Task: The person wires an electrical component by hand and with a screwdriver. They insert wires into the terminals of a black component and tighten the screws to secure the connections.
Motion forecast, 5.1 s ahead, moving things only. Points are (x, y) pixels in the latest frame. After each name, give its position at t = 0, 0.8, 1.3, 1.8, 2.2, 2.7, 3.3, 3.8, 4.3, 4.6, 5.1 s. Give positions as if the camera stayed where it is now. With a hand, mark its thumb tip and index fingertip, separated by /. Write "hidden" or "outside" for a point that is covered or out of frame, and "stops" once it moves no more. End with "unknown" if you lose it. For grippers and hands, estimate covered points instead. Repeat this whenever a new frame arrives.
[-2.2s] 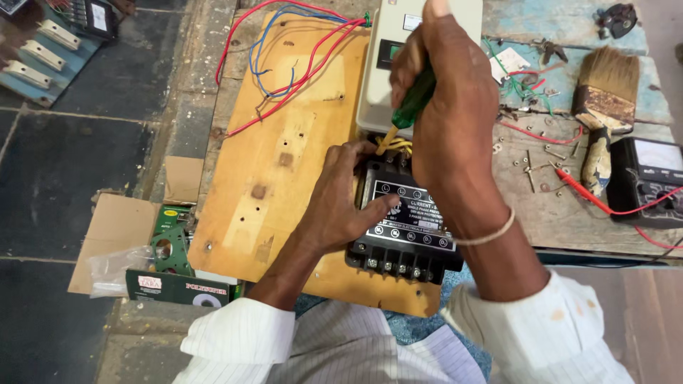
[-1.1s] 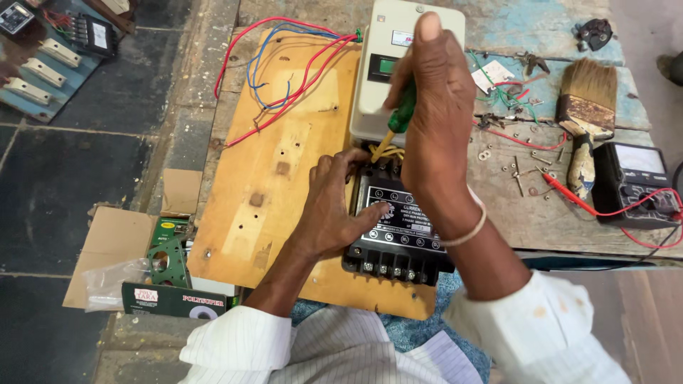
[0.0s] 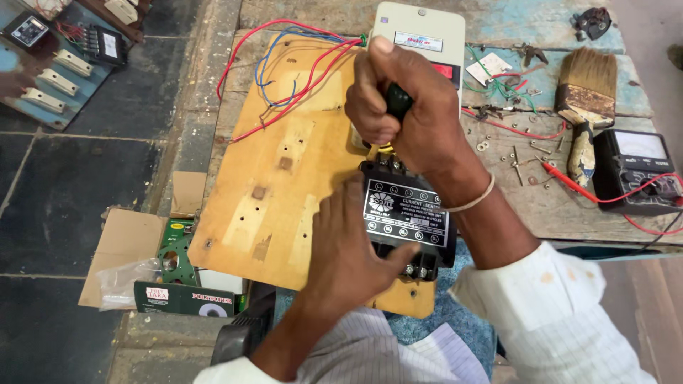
green-handled screwdriver with yellow shaft: (394, 109) (389, 124) (385, 136) (382, 126) (383, 119) (387, 115) (391, 121) (385, 124) (389, 137) (394, 131) (394, 124)
left hand: (416, 246)/(357, 172) (455, 249)/(413, 174) (451, 246)/(416, 183) (451, 244)/(418, 200) (452, 243)/(418, 201) (454, 244)/(418, 202) (454, 246)/(416, 204) (454, 246)/(417, 203) (454, 244)/(418, 204) (453, 242)/(417, 203) (453, 243)/(422, 186)
right hand: (397, 36)/(388, 106) (377, 130)/(386, 92) (376, 124)/(401, 95) (385, 130)/(366, 101) (369, 119)/(373, 75) (378, 121)/(374, 76) (378, 119)/(390, 83) (383, 121)/(375, 91) (379, 111)/(399, 86) (375, 117)/(390, 67) (395, 121)/(387, 92)

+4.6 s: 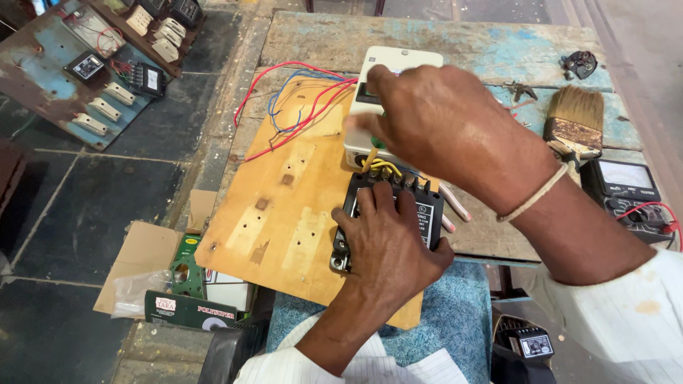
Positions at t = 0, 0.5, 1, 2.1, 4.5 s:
green-handled screwdriver with yellow shaft: (378, 141) (375, 132) (381, 139) (383, 119) (379, 142)
left hand: (437, 246)/(404, 209) (436, 246)/(408, 193) (441, 250)/(405, 182) (443, 248)/(407, 180) (444, 245)/(410, 192)
right hand: (361, 128)/(375, 88) (375, 130)/(369, 106) (374, 121)/(392, 100) (362, 127)/(389, 89) (372, 118)/(392, 103)

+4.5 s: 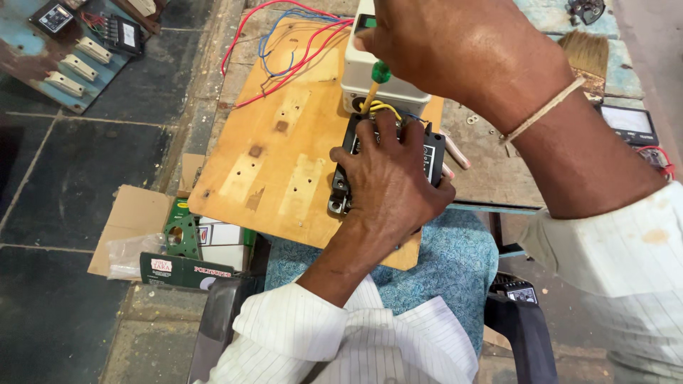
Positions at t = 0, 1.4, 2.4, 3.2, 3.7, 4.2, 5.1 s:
green-handled screwdriver with yellow shaft: (381, 71) (422, 39) (533, 206) (526, 218) (480, 223) (474, 251) (486, 247)
left hand: (443, 186)/(411, 132) (438, 197)/(410, 138) (454, 200)/(410, 122) (463, 197)/(416, 126) (450, 181)/(423, 112) (458, 173)/(422, 112) (450, 198)/(421, 116)
right hand: (374, 43)/(395, 26) (440, 16)/outside (636, 183)/(555, 199) (610, 197)/(527, 212) (525, 177)/(477, 216) (569, 186)/(484, 238) (536, 186)/(472, 242)

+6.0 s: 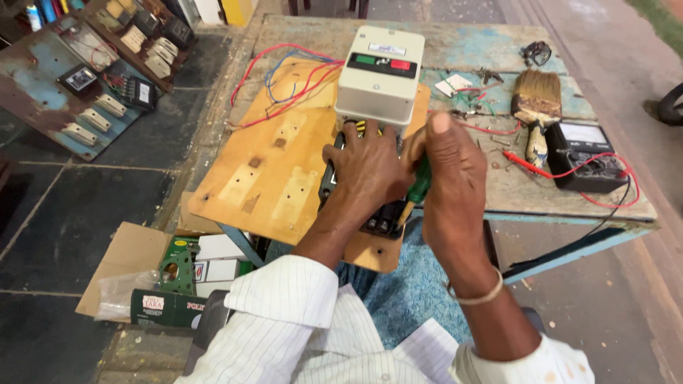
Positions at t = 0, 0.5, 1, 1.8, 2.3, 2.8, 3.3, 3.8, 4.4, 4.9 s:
green-handled screwdriver with yellow shaft: (419, 188) (420, 195) (429, 181) (430, 185) (416, 184) (447, 176) (430, 193) (447, 178) (449, 191) (434, 186)
left hand: (418, 178)/(392, 130) (424, 183)/(396, 123) (423, 190)/(396, 122) (419, 184)/(390, 130) (423, 160)/(391, 124) (426, 182)/(389, 124) (427, 183)/(390, 121) (434, 184)/(389, 125) (428, 191)/(389, 124) (434, 178)/(384, 135)
right hand: (447, 121)/(419, 162) (451, 120)/(420, 174) (445, 118)/(417, 168) (449, 126)/(414, 176) (446, 124)/(418, 159) (469, 114)/(436, 167) (453, 124)/(437, 157) (470, 117)/(446, 167) (508, 117)/(475, 164) (469, 115)/(449, 150)

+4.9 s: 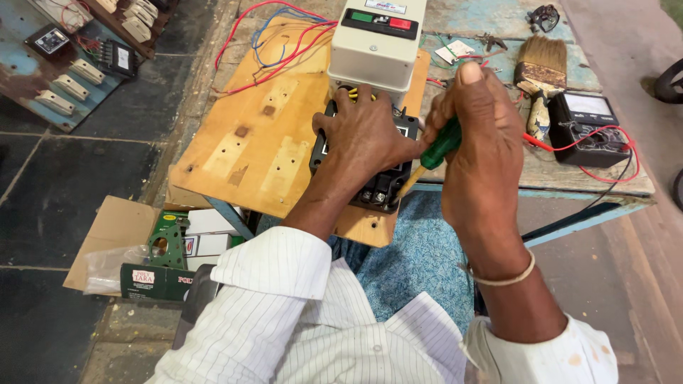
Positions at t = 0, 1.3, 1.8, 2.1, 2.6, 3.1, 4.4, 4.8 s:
green-handled screwdriver with yellow shaft: (435, 155) (434, 167) (472, 158) (479, 159) (466, 164) (440, 172) (433, 163) (438, 146)
left hand: (433, 148)/(382, 101) (426, 151)/(382, 97) (427, 160)/(381, 102) (430, 161)/(380, 97) (427, 161)/(377, 94) (424, 162)/(378, 90) (424, 130)/(382, 103) (419, 147)/(388, 102)
right hand: (479, 73)/(453, 115) (490, 101)/(449, 149) (561, 92)/(497, 139) (586, 99)/(511, 137) (563, 114)/(499, 145) (503, 126)/(467, 152) (474, 78)/(436, 149) (464, 74)/(428, 144)

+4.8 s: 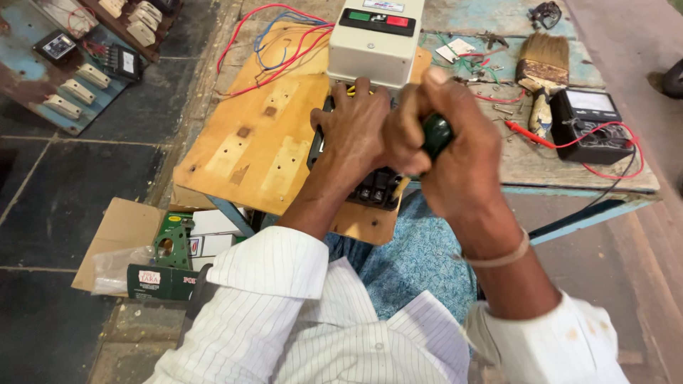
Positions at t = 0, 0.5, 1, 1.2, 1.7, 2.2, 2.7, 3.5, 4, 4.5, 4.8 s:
green-handled screwdriver with yellow shaft: (431, 143) (420, 162) (421, 158) (420, 158) (432, 149) (415, 155) (431, 148) (420, 156) (435, 138) (408, 157) (413, 159)
left hand: (416, 146)/(386, 102) (416, 148)/(381, 107) (420, 135)/(388, 96) (414, 146)/(383, 103) (415, 131)/(384, 101) (421, 130)/(382, 101) (415, 134)/(383, 94) (410, 149)/(379, 99) (424, 140)/(376, 101) (408, 139)/(378, 98) (412, 135)/(377, 98)
right hand: (455, 71)/(422, 141) (441, 97)/(418, 143) (437, 78)/(412, 132) (443, 86)/(412, 132) (446, 78)/(421, 142) (445, 78)/(415, 132) (443, 80)/(421, 144) (414, 174)/(417, 135) (423, 153)/(452, 125) (406, 171)/(404, 126) (403, 177)/(407, 116)

